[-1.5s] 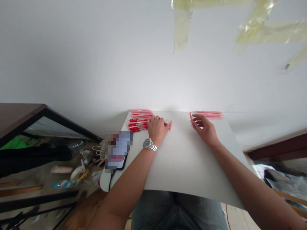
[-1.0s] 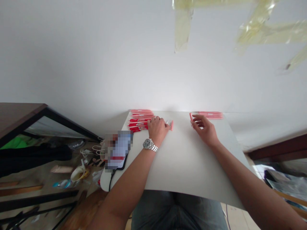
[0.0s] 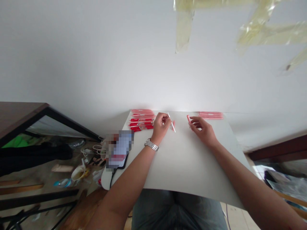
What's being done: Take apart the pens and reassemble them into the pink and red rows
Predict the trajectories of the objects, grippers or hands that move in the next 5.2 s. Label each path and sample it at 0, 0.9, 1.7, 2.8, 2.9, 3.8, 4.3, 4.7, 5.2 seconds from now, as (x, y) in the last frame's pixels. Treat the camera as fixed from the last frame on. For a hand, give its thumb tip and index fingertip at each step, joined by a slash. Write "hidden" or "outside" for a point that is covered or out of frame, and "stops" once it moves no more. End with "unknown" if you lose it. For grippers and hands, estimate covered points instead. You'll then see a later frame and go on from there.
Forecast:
pink pen barrel: (189, 121) (187, 126) (183, 125) (184, 125) (184, 125) (189, 123) stops
white ink refill: (172, 123) (173, 118) (175, 119) (176, 119) (176, 119) (182, 115) stops
left hand: (169, 119)/(169, 120) (168, 114)/(167, 115) (178, 120)/(177, 121) (178, 121)/(179, 122) (177, 121)/(179, 121) (169, 121)/(172, 119) (169, 125)/(171, 122) (171, 124)/(172, 123) (172, 123)/(171, 123)
right hand: (190, 124)/(190, 119) (188, 127)/(186, 124) (187, 128)/(185, 125) (188, 128)/(185, 125) (188, 128)/(185, 125) (191, 124)/(189, 121) stops

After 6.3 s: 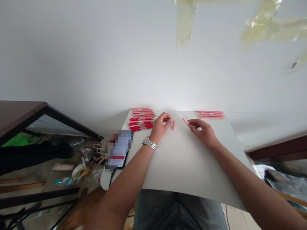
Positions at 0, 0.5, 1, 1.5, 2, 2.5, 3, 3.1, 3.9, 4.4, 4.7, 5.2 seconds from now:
left hand: (172, 120)/(171, 119) (169, 115)/(167, 114) (171, 116)/(169, 114) (172, 117)/(170, 115) (174, 118)/(172, 117) (175, 119)/(174, 119) (175, 119)/(174, 119) (175, 119)/(174, 119) (171, 118)/(172, 119) (174, 124)/(176, 121) (177, 126)/(178, 124) (174, 125)/(176, 125)

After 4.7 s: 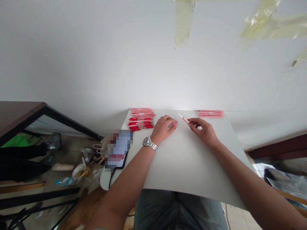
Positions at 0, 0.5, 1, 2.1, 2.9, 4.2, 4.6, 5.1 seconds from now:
pink pen tip section: (176, 125) (174, 123) (174, 123) (169, 114) (168, 114) (168, 114) stops
left hand: (176, 126)/(177, 124) (174, 124)/(176, 124) (174, 124)/(176, 123) (170, 116)/(169, 114) (166, 112)/(163, 113) (165, 111)/(162, 112) (164, 111)/(163, 112) (168, 113)/(166, 114)

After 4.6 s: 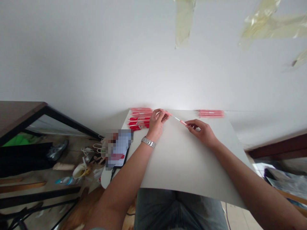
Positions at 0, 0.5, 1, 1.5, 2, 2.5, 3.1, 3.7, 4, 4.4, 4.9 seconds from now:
pink pen tip section: (168, 114) (170, 115) (175, 118) stops
left hand: (164, 111)/(163, 111) (168, 113)/(166, 114) (173, 117)/(171, 116) (175, 118)/(176, 117) stops

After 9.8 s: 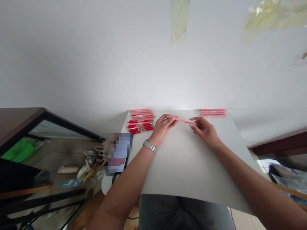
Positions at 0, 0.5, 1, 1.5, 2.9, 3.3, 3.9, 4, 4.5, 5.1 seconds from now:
pink pen barrel: (187, 122) (186, 122) (187, 123) (189, 121) (194, 125) (192, 126) (192, 125) (191, 125) (192, 126) (190, 121)
pink pen tip section: (174, 118) (174, 118) (175, 117) (177, 119) (188, 139) (186, 140) (185, 138) (185, 138) (185, 137) (184, 135)
left hand: (174, 118)/(173, 118) (174, 117)/(175, 117) (174, 118)/(176, 117) (175, 119)/(175, 118) (186, 131)/(186, 130) (190, 136)/(189, 130) (189, 134)/(188, 130) (188, 134)/(188, 129) (188, 134)/(187, 130) (186, 131)/(186, 126)
right hand: (191, 125)/(191, 121) (189, 126)/(191, 124) (191, 126)/(191, 125) (193, 122)/(194, 121) (196, 120)/(198, 115) (194, 121)/(196, 117) (194, 121)/(197, 117) (194, 121)/(197, 117) (195, 120)/(198, 118) (192, 123)/(191, 123)

